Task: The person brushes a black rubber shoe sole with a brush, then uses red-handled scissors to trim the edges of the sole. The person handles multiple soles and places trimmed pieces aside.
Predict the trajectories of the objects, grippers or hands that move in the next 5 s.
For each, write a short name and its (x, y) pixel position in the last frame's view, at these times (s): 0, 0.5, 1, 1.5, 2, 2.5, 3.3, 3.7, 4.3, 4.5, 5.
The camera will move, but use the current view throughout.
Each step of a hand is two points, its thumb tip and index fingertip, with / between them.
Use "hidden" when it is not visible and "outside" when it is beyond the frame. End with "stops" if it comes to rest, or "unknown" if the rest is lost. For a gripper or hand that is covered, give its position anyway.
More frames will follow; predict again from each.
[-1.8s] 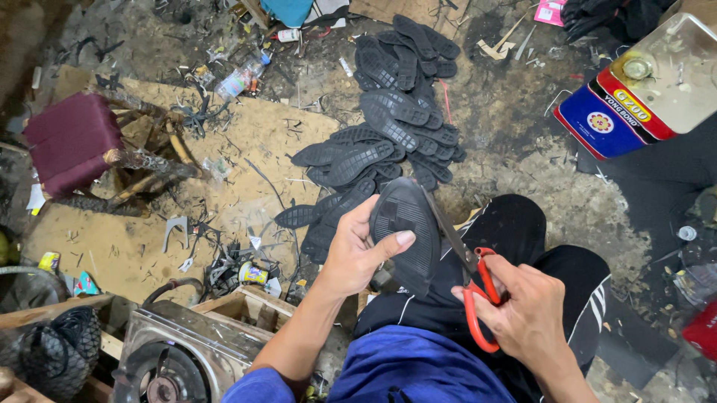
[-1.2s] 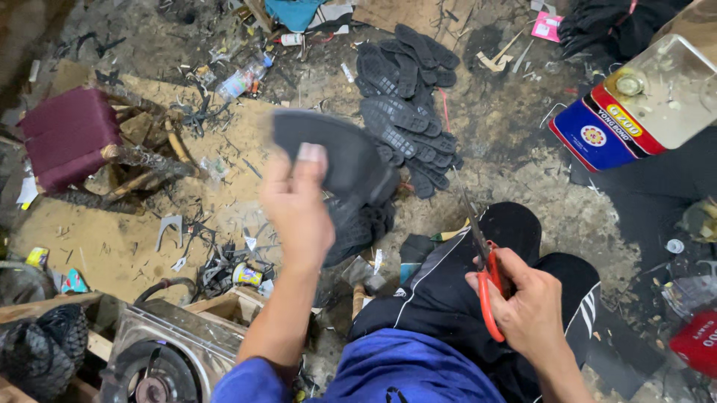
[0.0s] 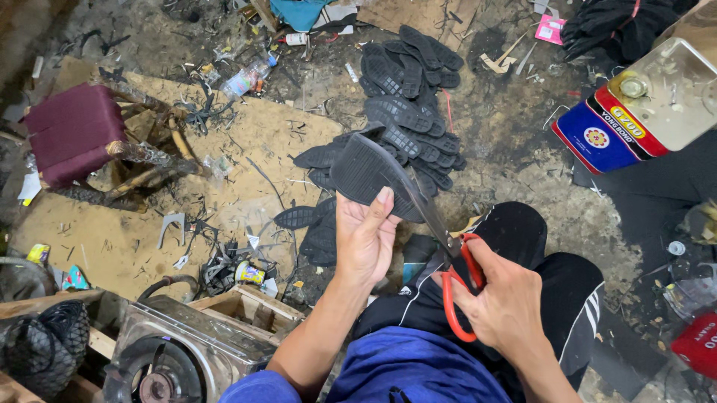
black rubber shoe sole: (373, 176) (369, 171) (374, 171) (378, 176) (366, 173) (401, 224) (400, 224) (390, 232) (373, 226) (395, 221) (449, 204)
red-handled scissors: (453, 255) (452, 255) (457, 252) (461, 254) (468, 244) (459, 252) (456, 258) (463, 255) (479, 253) (502, 204) (550, 167)
left hand: (385, 194)/(366, 162) (383, 196)/(363, 162) (394, 203)/(374, 169) (398, 210)/(376, 168) (365, 188)/(359, 161) (392, 212)/(397, 196) (391, 216)/(395, 204) (389, 224)/(395, 213) (376, 222)/(382, 208) (393, 222)/(396, 208) (442, 201)/(456, 173)
right hand: (434, 278)/(465, 253) (437, 277)/(467, 266) (442, 274)/(468, 255) (448, 275)/(474, 256) (456, 264)/(479, 257) (446, 280)/(469, 237) (440, 284)/(468, 253) (449, 288)/(482, 258) (471, 279)/(496, 256) (457, 247)/(476, 229) (474, 214)/(505, 189)

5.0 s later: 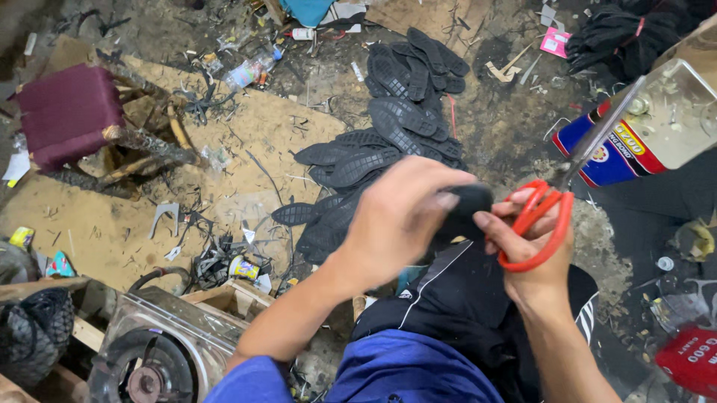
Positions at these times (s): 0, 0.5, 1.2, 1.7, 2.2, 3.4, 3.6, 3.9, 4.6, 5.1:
black rubber shoe sole: (462, 210) (482, 197) (494, 190) (477, 196) (459, 203) (419, 196) (418, 198) (416, 218) (411, 226) (410, 234)
red-handled scissors: (562, 179) (576, 181) (574, 181) (564, 176) hidden (490, 234) (481, 246) (495, 241) (457, 270) (453, 266)
right hand: (483, 221)/(515, 198) (501, 212)/(536, 196) (495, 215)/(532, 198) (487, 217)/(522, 197) (487, 212)/(523, 191) (457, 258)/(469, 249) (458, 267)/(470, 265) (483, 255)/(478, 256) (452, 288)/(459, 260) (451, 284)/(462, 272)

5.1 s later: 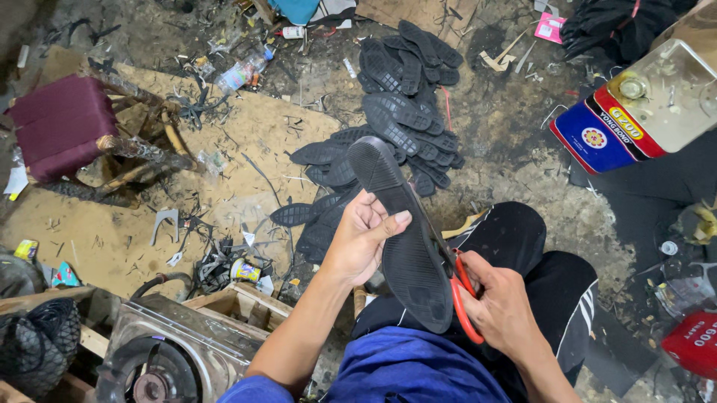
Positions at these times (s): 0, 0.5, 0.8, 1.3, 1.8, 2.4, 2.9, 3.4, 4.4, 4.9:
black rubber shoe sole: (404, 233) (404, 237) (402, 237) (394, 214) (403, 218) (391, 225) (392, 210) (378, 214) (382, 237) (373, 243)
red-handled scissors: (450, 263) (465, 250) (463, 256) (479, 256) (478, 246) (488, 246) (480, 249) (431, 258) (476, 227) (486, 231)
left hand: (405, 218)/(403, 192) (403, 221)/(406, 188) (395, 212)/(400, 186) (398, 215)/(398, 195) (394, 223)/(402, 203) (375, 226)/(389, 211) (380, 213)/(376, 167) (347, 193)/(386, 168) (354, 195)/(404, 191) (351, 200)/(401, 192)
right hand: (449, 281)/(460, 268) (451, 268)/(459, 267) (454, 275)/(453, 270) (463, 282)/(489, 252) (469, 278)/(499, 243) (498, 275)/(517, 235) (470, 278)/(491, 252) (426, 285)/(450, 257) (471, 261)/(504, 228) (489, 266)/(521, 233)

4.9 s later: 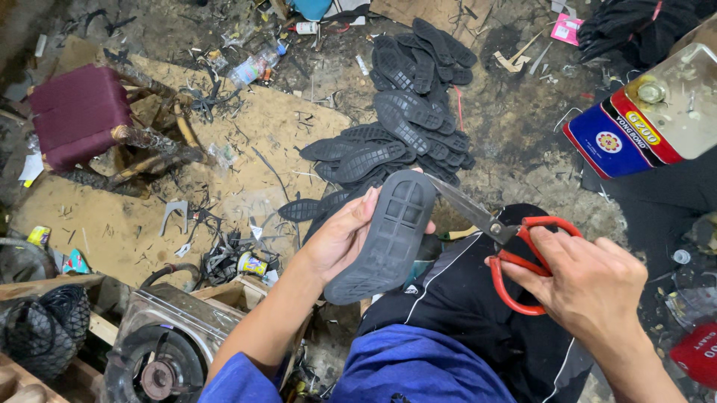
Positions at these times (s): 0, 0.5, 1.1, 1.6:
black rubber shoe sole: (387, 241) (374, 267) (359, 274) (385, 236)
red-handled scissors: (500, 233) (511, 234) (514, 231) (547, 193)
left hand: (367, 198)/(416, 191) (386, 213)/(424, 244) (388, 215)/(406, 271) (380, 186)/(428, 188)
right hand: (502, 268)/(535, 235) (526, 264)/(548, 214) (545, 252)/(554, 202) (516, 226)/(534, 206)

